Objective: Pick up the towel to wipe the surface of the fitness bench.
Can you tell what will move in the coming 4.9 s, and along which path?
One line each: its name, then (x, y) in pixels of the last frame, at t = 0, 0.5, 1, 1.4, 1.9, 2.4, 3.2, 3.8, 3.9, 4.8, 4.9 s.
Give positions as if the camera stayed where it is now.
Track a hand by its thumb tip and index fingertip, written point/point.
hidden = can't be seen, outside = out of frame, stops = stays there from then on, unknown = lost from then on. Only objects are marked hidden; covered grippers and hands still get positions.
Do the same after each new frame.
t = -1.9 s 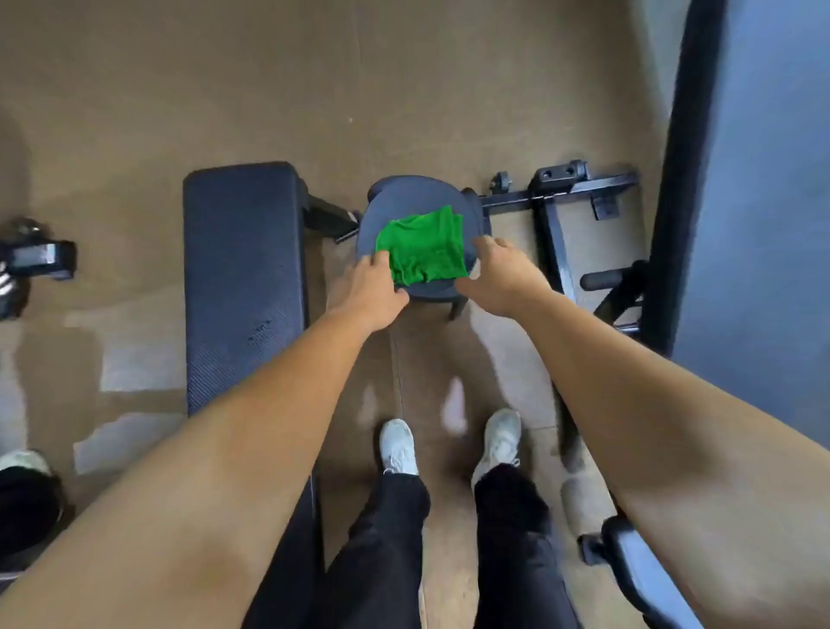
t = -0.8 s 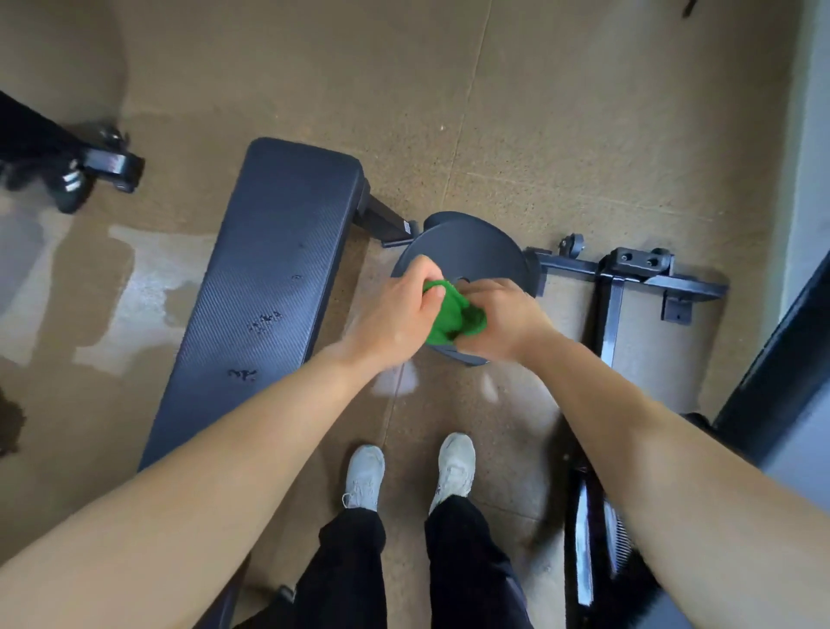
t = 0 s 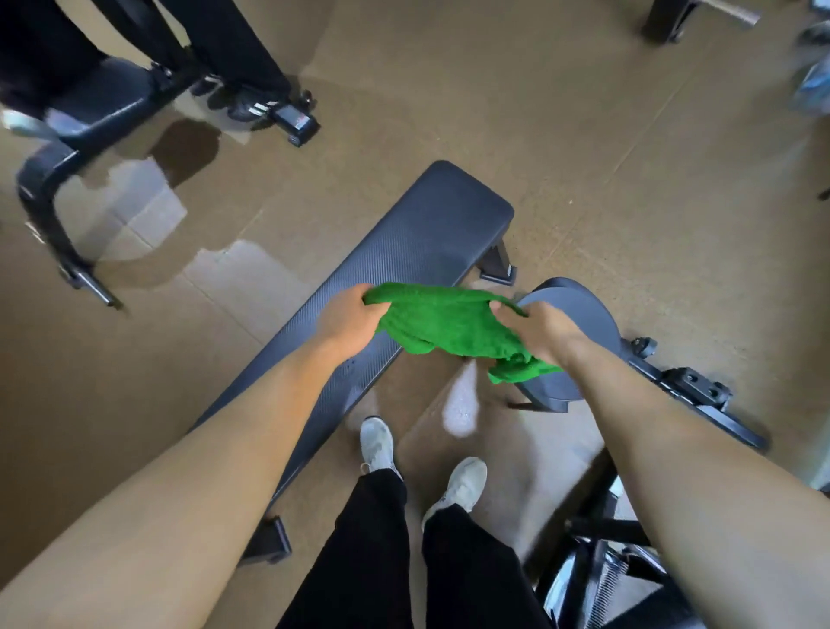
green towel: (450, 322) (426, 241) (454, 205) (452, 186) (446, 220) (416, 262) (418, 249) (399, 245) (399, 236) (368, 339) (364, 328)
left hand: (385, 302)/(385, 312) (385, 215)/(390, 204) (432, 197)/(429, 172) (445, 170)/(441, 150) (437, 225)/(436, 202) (407, 275)/(401, 254) (403, 238)/(398, 220) (390, 254)/(378, 230) (390, 248)/(380, 227) (366, 357)/(349, 335) (360, 339)/(342, 320)
right hand: (491, 302)/(515, 337) (475, 221)/(477, 228) (469, 210)/(477, 183) (456, 181)/(463, 162) (446, 227)/(448, 203) (419, 278)/(418, 255) (423, 237)/(417, 217) (407, 259)/(399, 234) (406, 248)/(401, 222) (387, 352)/(366, 330) (377, 330)/(356, 315)

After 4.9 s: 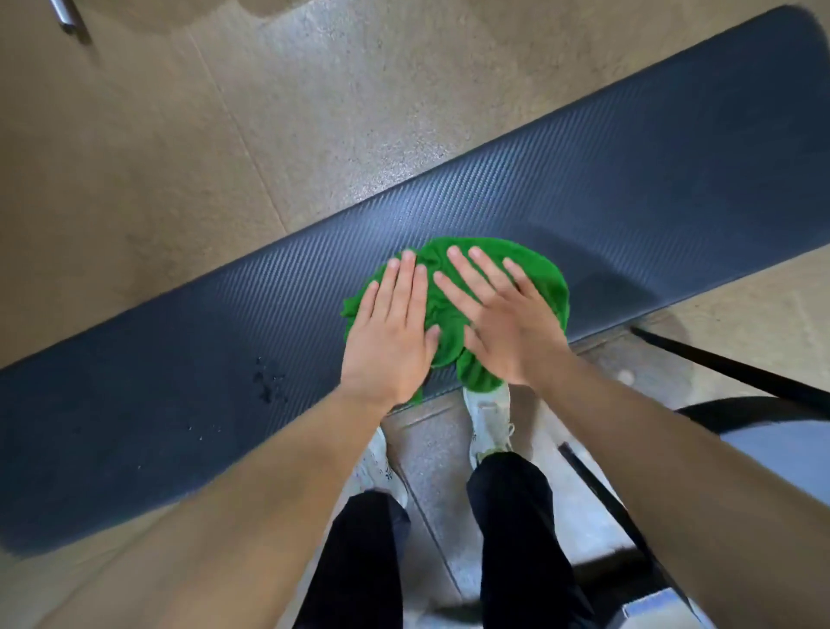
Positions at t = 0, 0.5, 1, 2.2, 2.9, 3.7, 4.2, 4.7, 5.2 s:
green towel: (449, 314) (406, 354) (365, 342) (198, 430) (146, 479) (20, 472) (3, 460) (146, 483) (120, 527)
left hand: (429, 326)/(412, 271) (398, 388)/(360, 344) (371, 372)/(308, 358) (206, 453)/(150, 447) (121, 527)/(129, 484) (31, 490)/outside (9, 478)/outside (147, 539)/(123, 514) (71, 544)/(68, 527)
right hand: (468, 326)/(442, 274) (434, 375)/(395, 331) (385, 342)/(338, 318) (211, 422)/(170, 406) (163, 485)/(145, 468) (58, 477)/(17, 457) (24, 472)/outside (181, 504)/(128, 502) (118, 514)/(91, 483)

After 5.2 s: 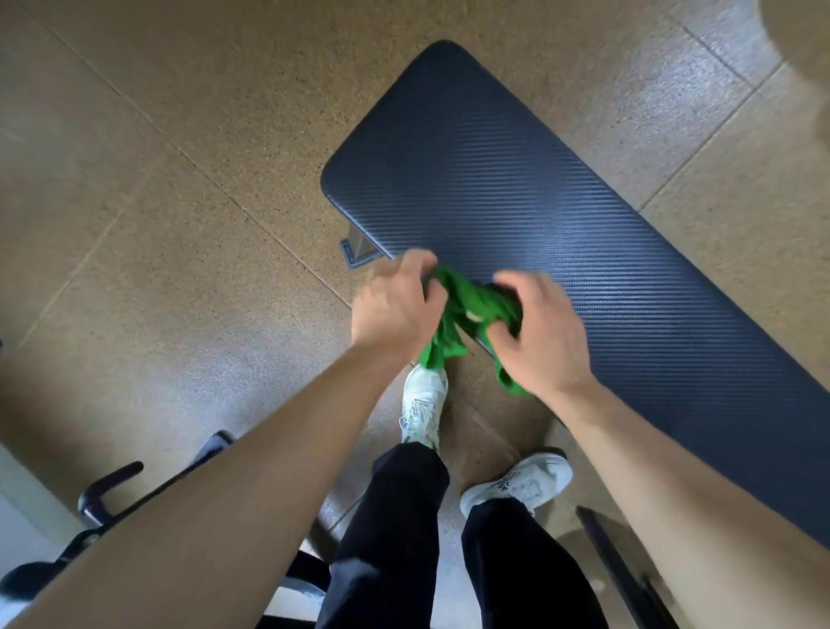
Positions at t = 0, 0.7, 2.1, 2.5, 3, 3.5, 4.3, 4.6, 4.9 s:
green towel: (469, 315) (415, 142) (410, 95) (375, 141) (454, 95) (502, 114) (598, 213) (581, 189) (652, 262)
left hand: (431, 275)/(429, 256) (381, 126)/(371, 88) (389, 72)/(388, 88) (342, 127)/(345, 136) (512, 75)/(506, 71) (537, 100)/(523, 103) (648, 202)/(626, 205) (599, 162)/(577, 168) (688, 258)/(674, 251)
right hand: (493, 316)/(499, 270) (399, 167)/(402, 131) (400, 48)/(418, 77) (355, 104)/(377, 126) (515, 89)/(518, 100) (550, 108)/(545, 136) (659, 222)/(646, 249) (619, 170)/(603, 200) (717, 269)/(697, 293)

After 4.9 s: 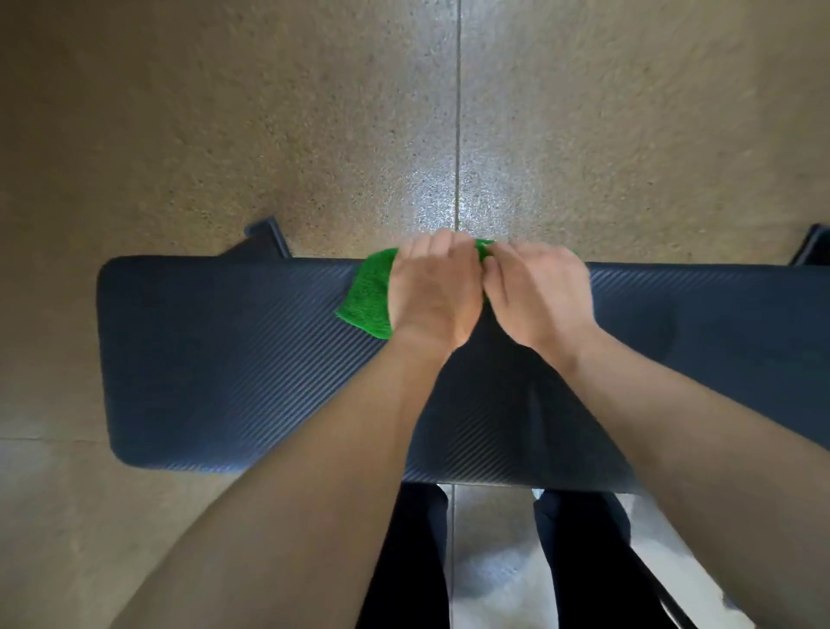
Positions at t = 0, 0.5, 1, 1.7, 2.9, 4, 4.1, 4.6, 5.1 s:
green towel: (444, 283) (409, 281) (531, 281) (639, 284) (821, 284) outside outside outside outside
left hand: (467, 255)/(459, 250) (409, 255)/(394, 263) (531, 259)/(515, 266) (637, 265)/(619, 266) (823, 271)/(795, 268) outside outside outside outside
right hand: (493, 254)/(505, 275) (429, 263)/(446, 282) (560, 262)/(564, 276) (674, 257)/(670, 268) outside outside outside outside outside

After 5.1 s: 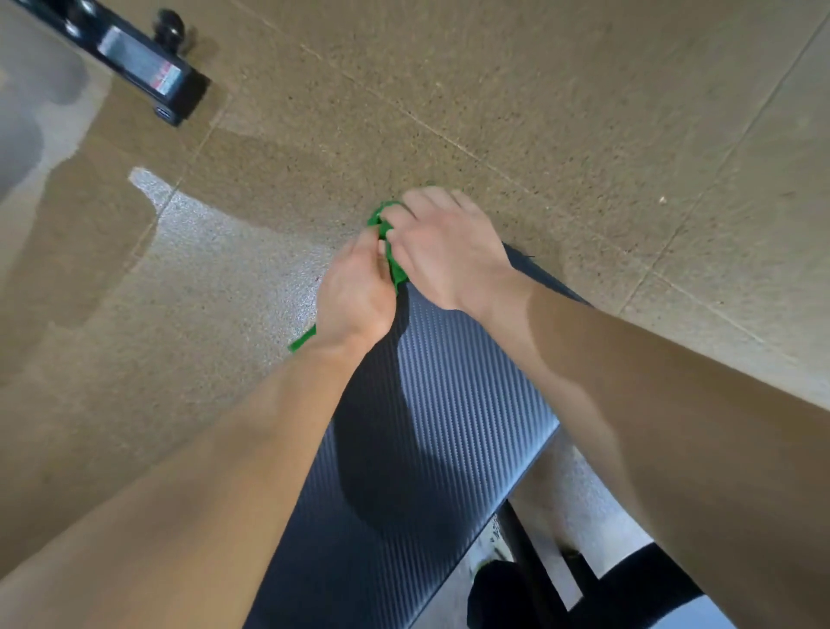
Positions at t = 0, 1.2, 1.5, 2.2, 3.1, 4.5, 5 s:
green towel: (388, 259) (535, 291) (528, 337) (546, 343) (450, 471) (405, 527) (334, 626)
left hand: (373, 244)/(381, 251) (589, 297)/(565, 302) (551, 383)/(596, 343) (601, 381)/(622, 349) (480, 499)/(508, 441) (435, 567)/(463, 518) outside/(379, 619)
right hand: (394, 232)/(399, 220) (605, 320)/(601, 306) (557, 397)/(608, 370) (603, 389)/(581, 359) (513, 483)/(535, 439) (478, 526)/(483, 489) (406, 621)/(432, 578)

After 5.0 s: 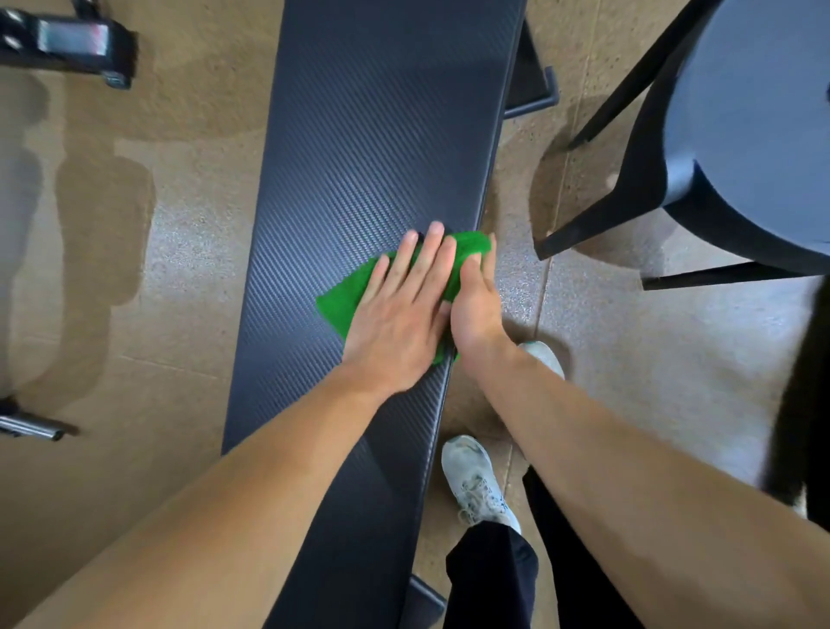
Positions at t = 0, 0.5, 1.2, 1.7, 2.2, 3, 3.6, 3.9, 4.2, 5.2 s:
green towel: (410, 288) (395, 361) (392, 401) (383, 467) (376, 514) (366, 548) (355, 605) outside outside outside
left hand: (440, 301)/(441, 240) (425, 382)/(430, 327) (423, 422)/(421, 360) (411, 499)/(402, 440) (406, 556)/(397, 496) (396, 594)/(385, 539) outside/(365, 606) outside outside outside
right hand: (473, 257)/(488, 235) (454, 345)/(467, 317) (450, 371)/(464, 340) (434, 444)/(448, 408) (429, 501)/(442, 461) (421, 539)/(433, 498) (409, 596)/(420, 553) outside outside/(403, 594) outside

